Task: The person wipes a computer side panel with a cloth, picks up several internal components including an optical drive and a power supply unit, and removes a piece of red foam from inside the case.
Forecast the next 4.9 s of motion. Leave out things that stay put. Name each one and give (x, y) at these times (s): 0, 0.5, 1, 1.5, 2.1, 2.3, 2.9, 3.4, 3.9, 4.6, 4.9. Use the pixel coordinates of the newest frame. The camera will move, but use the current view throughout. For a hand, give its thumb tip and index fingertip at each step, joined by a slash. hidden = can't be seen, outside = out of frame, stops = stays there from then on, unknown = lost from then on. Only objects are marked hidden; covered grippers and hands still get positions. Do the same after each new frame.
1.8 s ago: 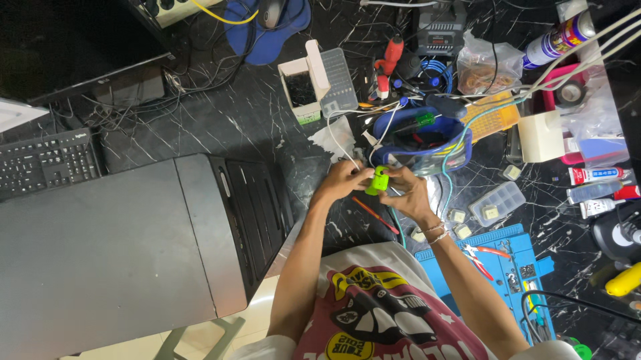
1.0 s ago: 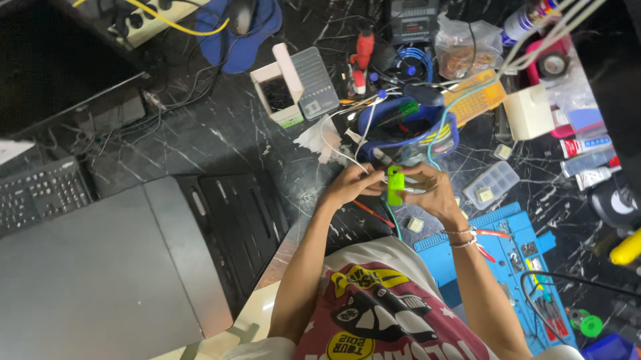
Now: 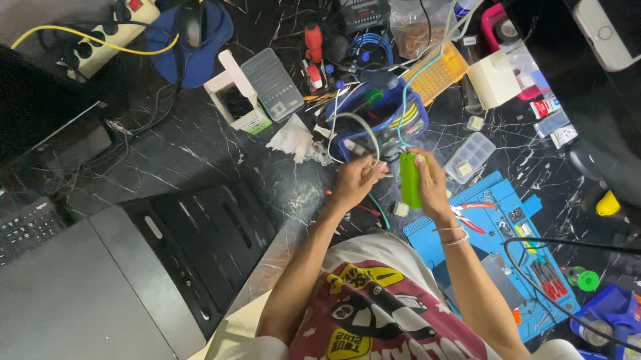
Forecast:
lime green power bank: (411, 180) (396, 176) (390, 165) stops
white charging cable: (351, 117) (334, 137) (323, 141) (327, 154) stops
black computer case: (125, 280) (125, 280) (125, 280) (125, 280) (125, 280) (125, 280) (138, 252) (117, 236) (92, 251) (117, 296) (120, 295)
left hand: (393, 171)/(380, 180) (376, 190)/(378, 185) (364, 198)/(363, 193) (355, 214)/(352, 211) (317, 249)/(321, 242) (275, 294)/(283, 290) (98, 358)/outside (38, 356)/(27, 351) (17, 352)/(6, 345) outside outside
right hand: (418, 162)/(408, 153) (402, 167)/(415, 163) (407, 154)/(415, 158) (402, 177)/(422, 173) (328, 242)/(334, 237) (288, 278)/(287, 272) (228, 285)/(252, 259) (222, 252)/(242, 229) (197, 263)/(195, 245) (213, 281)/(229, 257) (211, 272)/(233, 248)

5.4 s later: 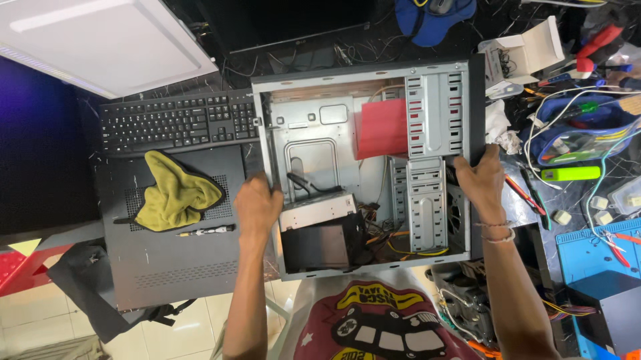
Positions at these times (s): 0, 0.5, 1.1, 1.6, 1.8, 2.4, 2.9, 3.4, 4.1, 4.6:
black computer case: (369, 170) (369, 167) (375, 157) stops
silver optical drive: (317, 209) (317, 209) (317, 209) (326, 187) (330, 186) (342, 182) (357, 171) (375, 157) (349, 188) (279, 211)
left hand: (275, 195)/(269, 195) (280, 179)/(275, 181) (272, 172)/(274, 181) (300, 205)/(301, 204) (299, 214)/(313, 197) (319, 197)/(329, 171) (337, 198)/(344, 196) (334, 195)/(325, 175) (279, 220)/(280, 199) (196, 287)/(192, 269)
right hand: (461, 167)/(481, 158) (452, 153)/(469, 150) (426, 149)/(440, 132) (351, 197)/(349, 187) (351, 201)/(348, 183) (340, 219)/(344, 204) (406, 169)/(381, 177) (395, 189)/(395, 173) (387, 224)/(383, 197) (284, 258)/(276, 239)

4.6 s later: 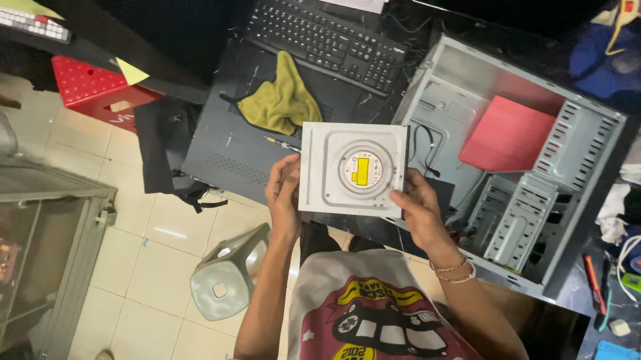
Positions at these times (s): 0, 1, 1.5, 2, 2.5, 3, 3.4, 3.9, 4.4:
silver optical drive: (354, 169) (235, 156) (235, 154) (233, 155) (236, 158) (230, 156) (228, 154) (244, 159) (261, 158)
small black and silver screwdriver: (283, 144) (283, 144) (283, 144) (283, 144) (283, 144) (287, 145) (288, 142) (296, 146) (311, 168)
left hand: (296, 178)/(297, 163) (208, 154)/(210, 150) (209, 151)/(209, 146) (210, 157)/(209, 147) (214, 161)/(209, 149) (241, 175)/(257, 142) (228, 193)/(253, 147) (247, 200)/(271, 151) (258, 196)/(290, 157)
right hand: (393, 196)/(391, 177) (236, 178)/(270, 166) (239, 170)/(270, 167) (238, 172)/(267, 166) (247, 170)/(262, 166) (274, 151)/(273, 142) (280, 148)/(280, 141) (301, 151)/(298, 153) (310, 173)/(309, 173)

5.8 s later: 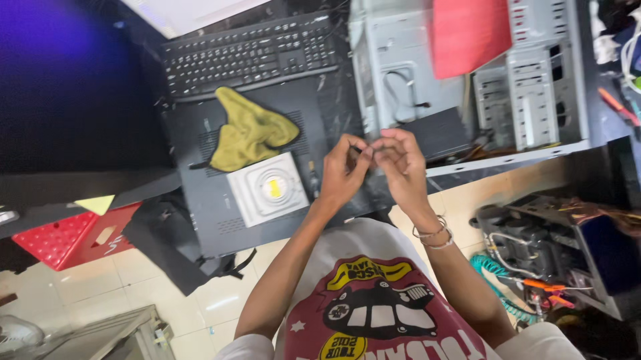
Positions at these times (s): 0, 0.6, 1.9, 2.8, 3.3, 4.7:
black power supply with yellow label: (439, 136) (430, 140) (456, 100) (459, 56) (478, 28) (392, 24)
left hand: (369, 154)/(366, 154) (459, 163)/(455, 112) (456, 68)/(413, 60) (442, 40)/(454, 45) (454, 24)/(473, 22) (354, 34)/(387, 33)
right hand: (380, 160)/(385, 137) (509, 120)/(506, 109) (533, 96)/(531, 119) (528, 118)/(517, 81) (494, 111)/(502, 88) (469, 107)/(474, 84)

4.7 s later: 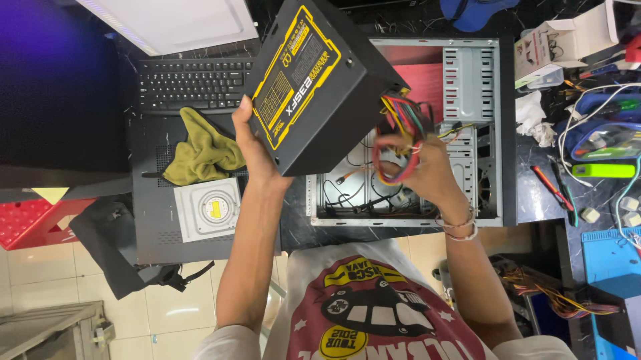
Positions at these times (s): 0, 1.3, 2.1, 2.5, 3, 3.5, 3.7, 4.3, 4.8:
black power supply with yellow label: (316, 85) (322, 88) (434, 89) (430, 76) (399, 81) (299, 93) (229, 113) (153, 166) (147, 184)
yellow-green cloth: (201, 152) (201, 152) (201, 152) (201, 152) (201, 152) (201, 152) (201, 152) (201, 152) (213, 137)
left hand: (246, 95)/(287, 96) (223, 73)/(272, 83) (378, 67)/(414, 78) (393, 68)/(427, 73) (349, 85)/(381, 80) (231, 133)/(271, 118) (155, 164)/(204, 138) (98, 208)/(135, 211) (98, 214)/(136, 216)
right hand: (373, 170)/(377, 151) (410, 150)/(425, 139) (436, 160)/(452, 146) (484, 144)/(495, 129) (507, 131)/(497, 143) (383, 118)/(376, 130) (319, 127)/(318, 135) (241, 165)/(249, 172) (223, 190)/(217, 172)

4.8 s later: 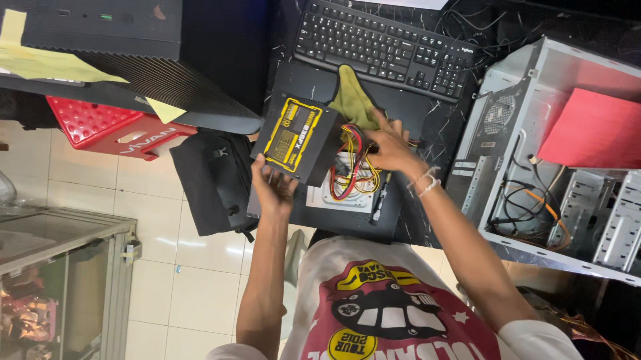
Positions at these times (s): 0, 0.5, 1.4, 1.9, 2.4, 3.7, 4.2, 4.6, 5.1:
black power supply with yellow label: (301, 138) (313, 111) (322, 98) stops
yellow-green cloth: (355, 103) (403, 87) (387, 147) (376, 165) (359, 173) (380, 181) stops
thin black cables: (526, 190) (526, 190) (526, 190) (526, 190) (526, 190) (533, 201) (515, 190) (554, 187) (566, 172)
left hand: (262, 158)/(275, 166) (273, 125)/(280, 137) (297, 120)/(286, 134) (316, 141)/(302, 133) (349, 182)/(340, 153) (543, 210)/(550, 199) (531, 225)/(526, 217) (575, 207)/(575, 210) (604, 151)/(608, 158)
right hand: (365, 165)/(360, 144) (418, 146)/(417, 104) (408, 132)/(419, 122) (391, 138)/(385, 131) (389, 162)/(396, 147) (639, 209)/(635, 198) outside/(633, 199) outside/(636, 195) (586, 195)/(568, 190)

